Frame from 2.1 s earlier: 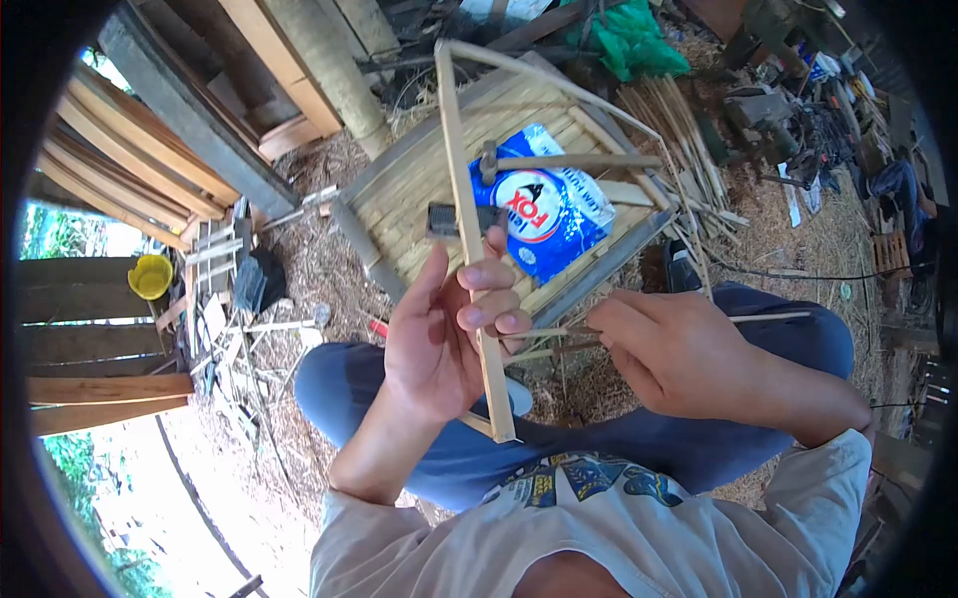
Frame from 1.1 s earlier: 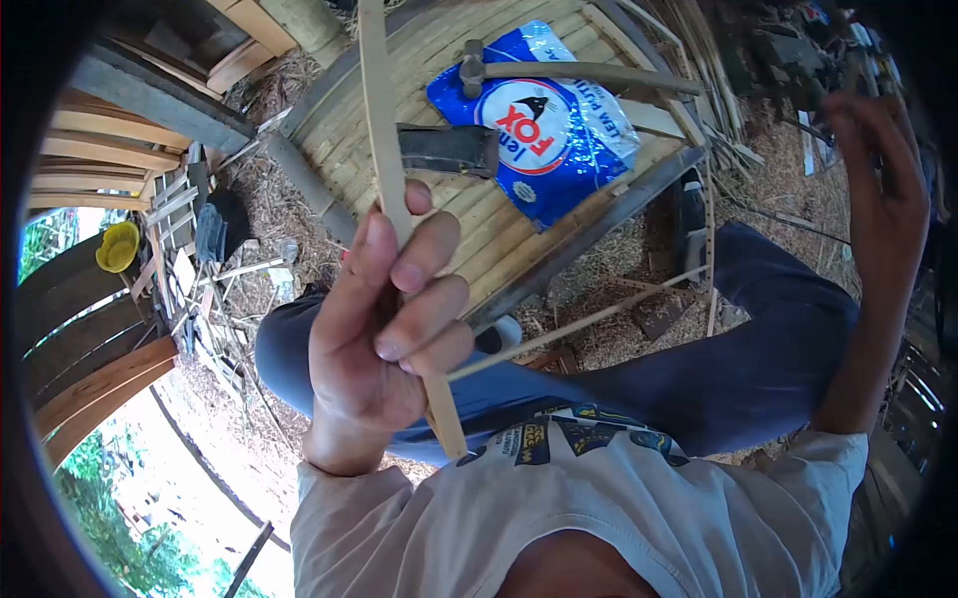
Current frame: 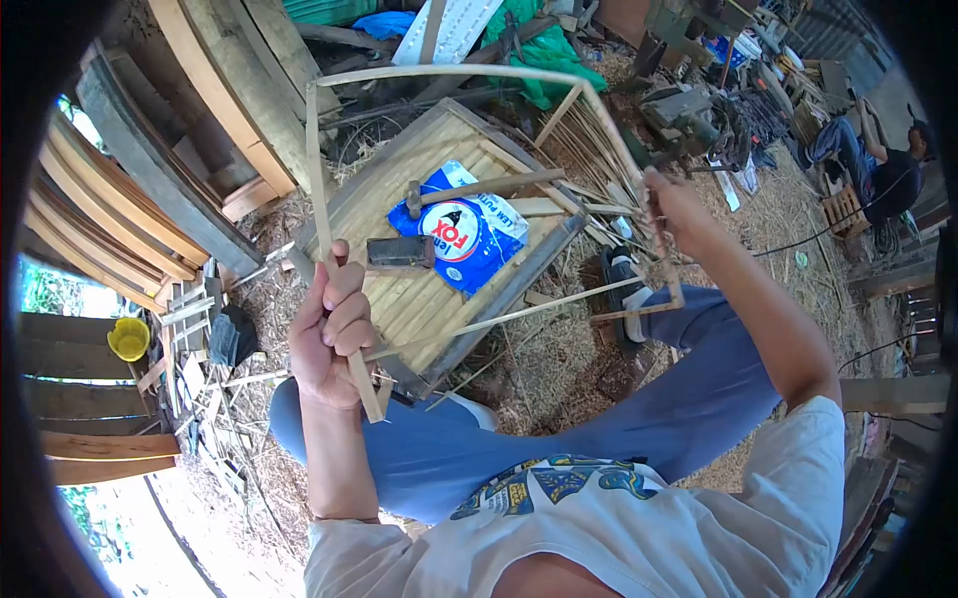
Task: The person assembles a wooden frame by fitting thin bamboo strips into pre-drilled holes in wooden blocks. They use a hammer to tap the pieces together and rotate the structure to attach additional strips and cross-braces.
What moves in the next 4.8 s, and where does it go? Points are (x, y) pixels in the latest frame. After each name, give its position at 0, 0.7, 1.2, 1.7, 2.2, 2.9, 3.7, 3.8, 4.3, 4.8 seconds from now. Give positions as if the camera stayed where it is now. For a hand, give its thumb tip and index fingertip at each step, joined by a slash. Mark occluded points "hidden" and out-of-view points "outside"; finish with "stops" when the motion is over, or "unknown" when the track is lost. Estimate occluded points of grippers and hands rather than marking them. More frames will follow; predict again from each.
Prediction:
wooden frame with drilled holes: (486, 224) (443, 219) (442, 199) (380, 186) (380, 222) (406, 249) (399, 290) (389, 290) (382, 270) (401, 180)
thin bamboo strip: hidden hidden (691, 106) (578, 37) hidden hidden (491, 98) (470, 133) (447, 277) (522, 145)
short wooden block: (383, 398) (361, 405) (363, 402) (363, 411) (373, 412) (425, 420) (397, 406) (398, 401) (413, 389) (530, 300)
short wooden block: (632, 312) hidden hidden (632, 184) (534, 215) hidden hidden hidden hidden hidden
left hand: (317, 265)/(339, 243) (256, 296)/(287, 242) (238, 300)/(264, 239) (230, 310)/(247, 256) (286, 327)/(298, 297) (338, 320)/(344, 317) (315, 304)/(336, 308) (316, 303)/(336, 305) (332, 285)/(347, 266) (405, 198)/(406, 184)
right hand: (647, 171)/(641, 189) (700, 105)/(687, 91) (655, 97)/(639, 63) (553, 81)/(551, 60) (525, 107)/(530, 87) (512, 176)/(524, 143) (524, 178)/(508, 163) (511, 211)/(495, 200) (452, 361)/(444, 351) (531, 251)/(517, 271)

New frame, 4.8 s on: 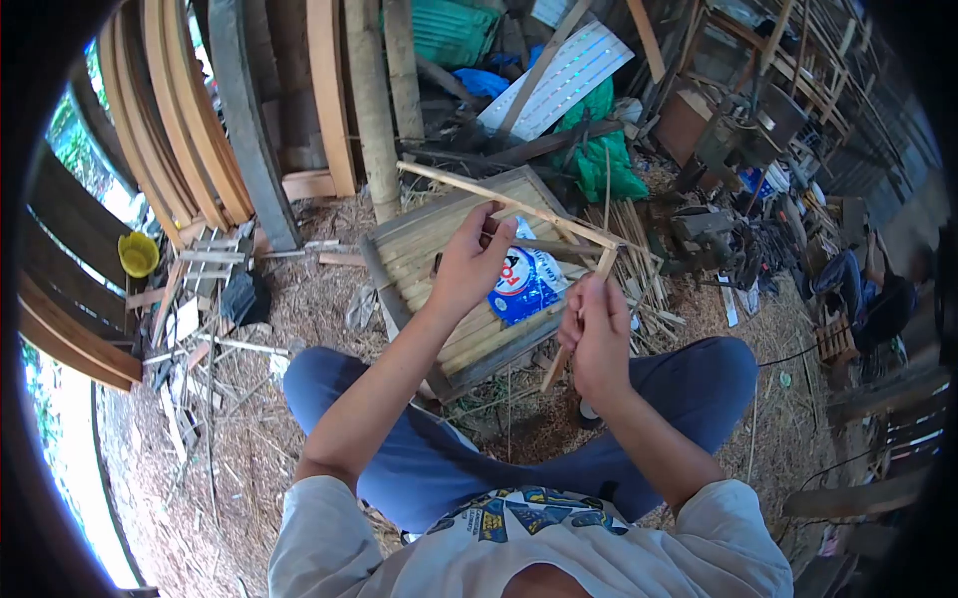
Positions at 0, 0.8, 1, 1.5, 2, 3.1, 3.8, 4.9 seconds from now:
wooden frame with drilled holes: (516, 206) (697, 100) (726, 76) (545, 179) (538, 273) (328, 483) (295, 494) (333, 482)
thin bamboo strip: (608, 209) (811, 139) (840, 129) (760, 92) (766, 151) (854, 222) (749, 248) hidden
short wooden block: (579, 318) (756, 238) (775, 246) (693, 185) (660, 197) (479, 321) (432, 386) (484, 428)
short wooden block: hidden (687, 60) outside (628, 30) (640, 114) (441, 152) (300, 263) hidden
left hand: (512, 221)/(506, 214) (653, 116)/(664, 123) (596, 93)/(649, 108) (583, 343)/(605, 248) (562, 405)/(579, 336) (478, 546)/(436, 494) (401, 532)/(384, 530) (452, 534)/(419, 537)
right hand: (595, 279)/(580, 291) (778, 239)/(753, 253) (824, 262)/(782, 247) (721, 190)/(702, 208) (716, 209)/(696, 249) (541, 476)/(572, 435) (455, 509)/(490, 476) (499, 522)/(523, 500)

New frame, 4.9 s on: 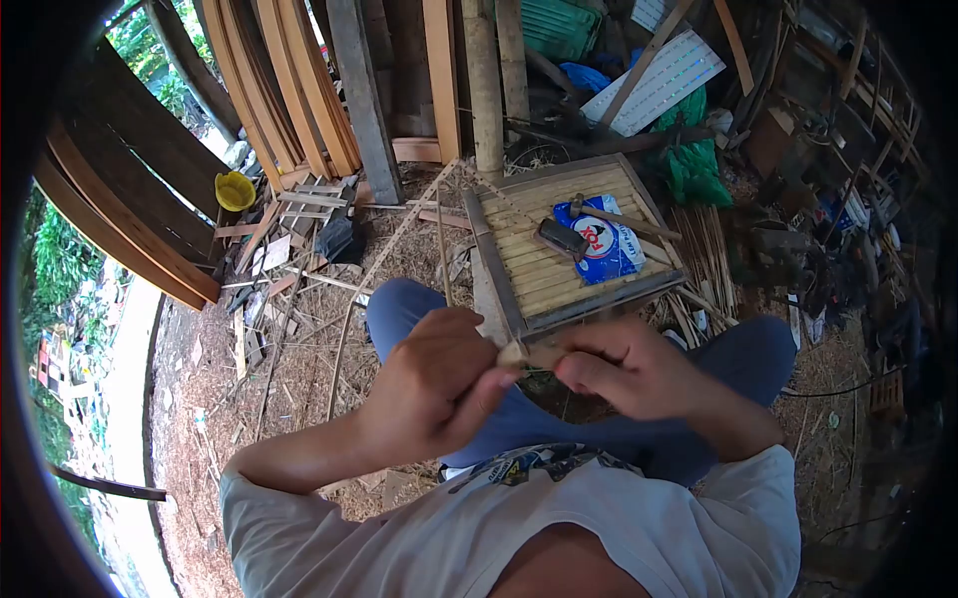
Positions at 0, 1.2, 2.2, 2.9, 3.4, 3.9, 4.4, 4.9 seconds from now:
wooden frame with drilled holes: (427, 314) (427, 301) (357, 160) (469, 228) (391, 291) (387, 326) (397, 298) (370, 279)
thin bamboo strip: hidden hidden (723, 168) (720, 90) (613, 119) (625, 187) (623, 193) (529, 275)
short wooden block: (551, 353) (582, 339) (631, 336) (613, 384) stops
short wooden block: hidden hidden (540, 36) (634, 111) (524, 148) (477, 231) (485, 252) (498, 329)
left hand: (512, 380)/(482, 381) (534, 352)/(512, 355) (261, 266)/(310, 298) (382, 467)/(368, 430) (266, 437)/(312, 431) (438, 239)/(435, 201) (448, 257)/(446, 238) (454, 339)/(433, 302)
right hand: (553, 384)/(577, 377) (579, 364)/(579, 359) (667, 269)/(662, 245) (603, 115)/(602, 121) (507, 157)/(520, 156) (468, 249)/(485, 226) (473, 265)/(499, 259) (488, 346)/(524, 350)

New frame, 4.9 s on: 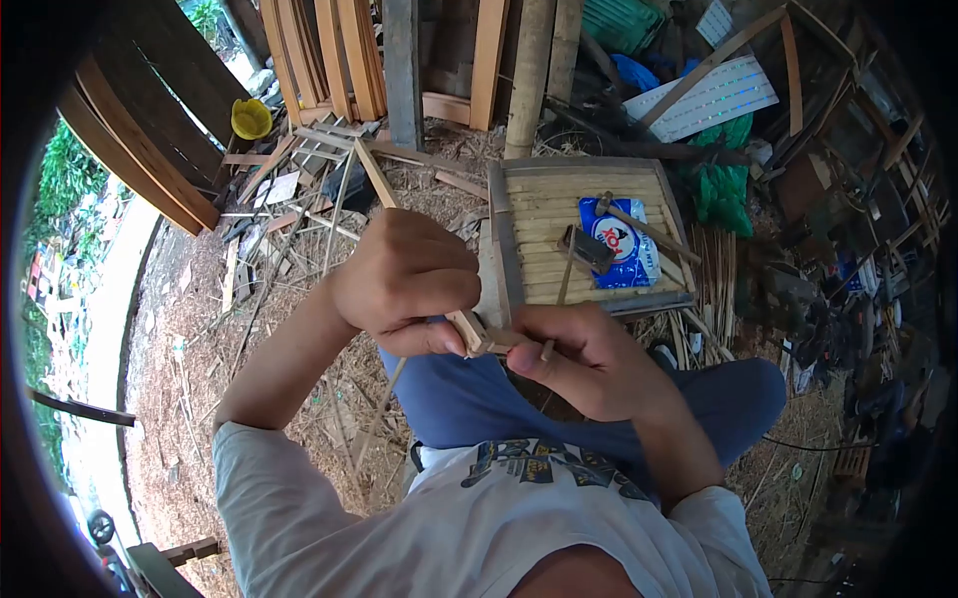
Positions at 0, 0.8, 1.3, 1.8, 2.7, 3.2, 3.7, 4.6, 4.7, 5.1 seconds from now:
wooden frame with drilled holes: (382, 262) (439, 217) (445, 264) (404, 238) (247, 221) (393, 157) (536, 132) (706, 147) (700, 152) (691, 149)
thin bamboo strip: (563, 292) (579, 298) (590, 303) (609, 402) (736, 253) (666, 132) (717, 118) (837, 256) (835, 271) (891, 342)
short wooden block: (516, 344) (575, 412) (635, 440) (635, 472) (723, 379) hidden hidden hidden hidden hidden
left hand: (470, 353)/(449, 299) (528, 418)/(522, 342) (516, 476)/(513, 407) (529, 477)/(506, 431) (381, 476)/(345, 386) (476, 432)/(453, 373) (511, 409)/(483, 365) (740, 226)/(754, 111) (744, 254)/(775, 144) (686, 238)/(705, 149)
right hand: (504, 363)/(538, 369) (582, 422)/(564, 424) (570, 465)/(607, 446) (583, 518)/(612, 490) (709, 393)/(711, 391) (643, 283)/(626, 264) (644, 116)/(618, 125) (674, 231)/(676, 215) (662, 246)/(670, 224) (760, 320)/(779, 314)

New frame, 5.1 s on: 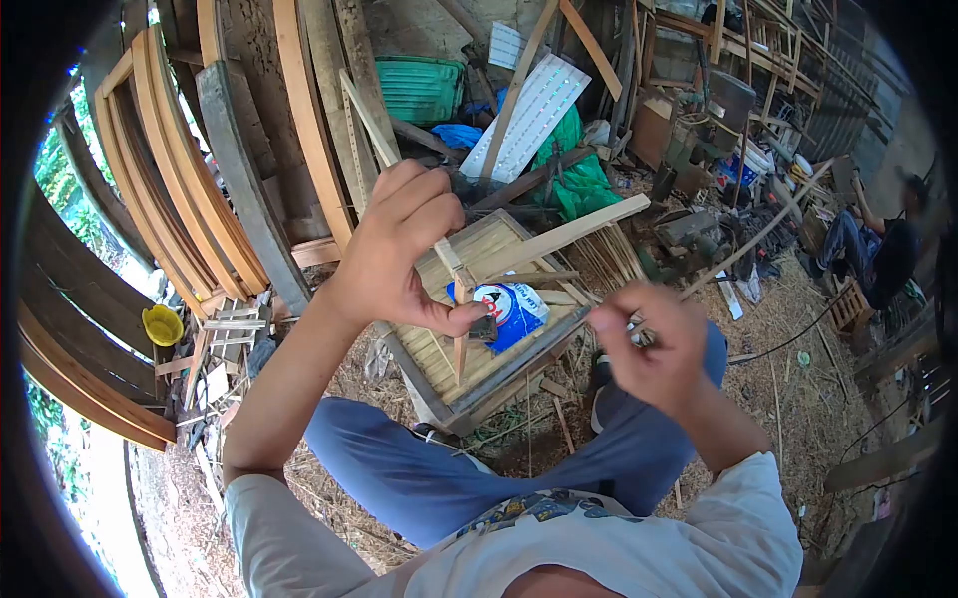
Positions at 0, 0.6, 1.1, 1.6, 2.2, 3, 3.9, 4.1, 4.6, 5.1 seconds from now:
wooden frame with drilled holes: (434, 239) (410, 250) (406, 263) (447, 305) (484, 188) (463, 188) (507, 212) (491, 227) (465, 240) (442, 229)
thin bamboo strip: (748, 244) (764, 95) (635, 128) (716, 104) (760, 198) (713, 216) (616, 79) (482, 109) (460, 191) (482, 227)
left hand: (476, 309)/(444, 232) (503, 345)/(464, 238) (500, 376)/(481, 264) (408, 333)/(376, 239) (306, 353)/(344, 318) (326, 202)/(336, 243) (324, 186)/(358, 190) (309, 179)/(344, 189) (316, 197)/(345, 218) (313, 200)/(345, 220)
right hand: (581, 332)/(600, 313) (552, 297)/(599, 264) (559, 341)/(573, 326) (604, 240)/(604, 258) (659, 221)/(645, 251) (653, 243)/(638, 236) (701, 255)/(686, 213) (640, 232)/(624, 220) (598, 204)/(593, 200) (618, 222)/(614, 219)

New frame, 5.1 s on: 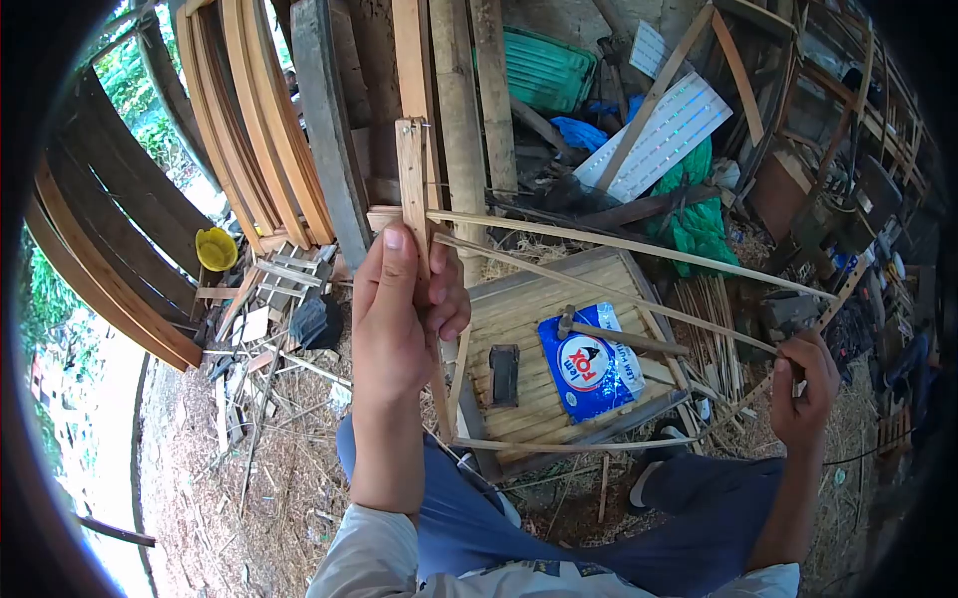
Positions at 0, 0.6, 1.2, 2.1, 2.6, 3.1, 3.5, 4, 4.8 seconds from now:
wooden frame with drilled holes: (599, 336) (604, 353) (621, 353) (657, 323) (670, 339) (673, 330) (658, 344) (657, 351) (657, 355)
thin bamboo strip: (621, 296) (615, 304) (607, 303) (759, 322) (748, 325) (771, 366) (728, 319) (733, 335) (751, 324)
left hand: (387, 221)/(439, 266) (381, 242)/(438, 280) (385, 256)/(436, 292) (426, 272)/(434, 330) (445, 279)/(452, 326) (440, 284)/(449, 323) (449, 285)/(474, 303) (486, 292)/(494, 309) (491, 293)/(498, 305)
right hand: (786, 357)/(784, 353) (783, 358)/(777, 350) (780, 356)/(777, 336) (801, 349)/(814, 331) (814, 331)/(812, 324) (819, 326)/(820, 322) (860, 318)/(860, 316) (852, 317)/(854, 314) (849, 318)/(852, 315)

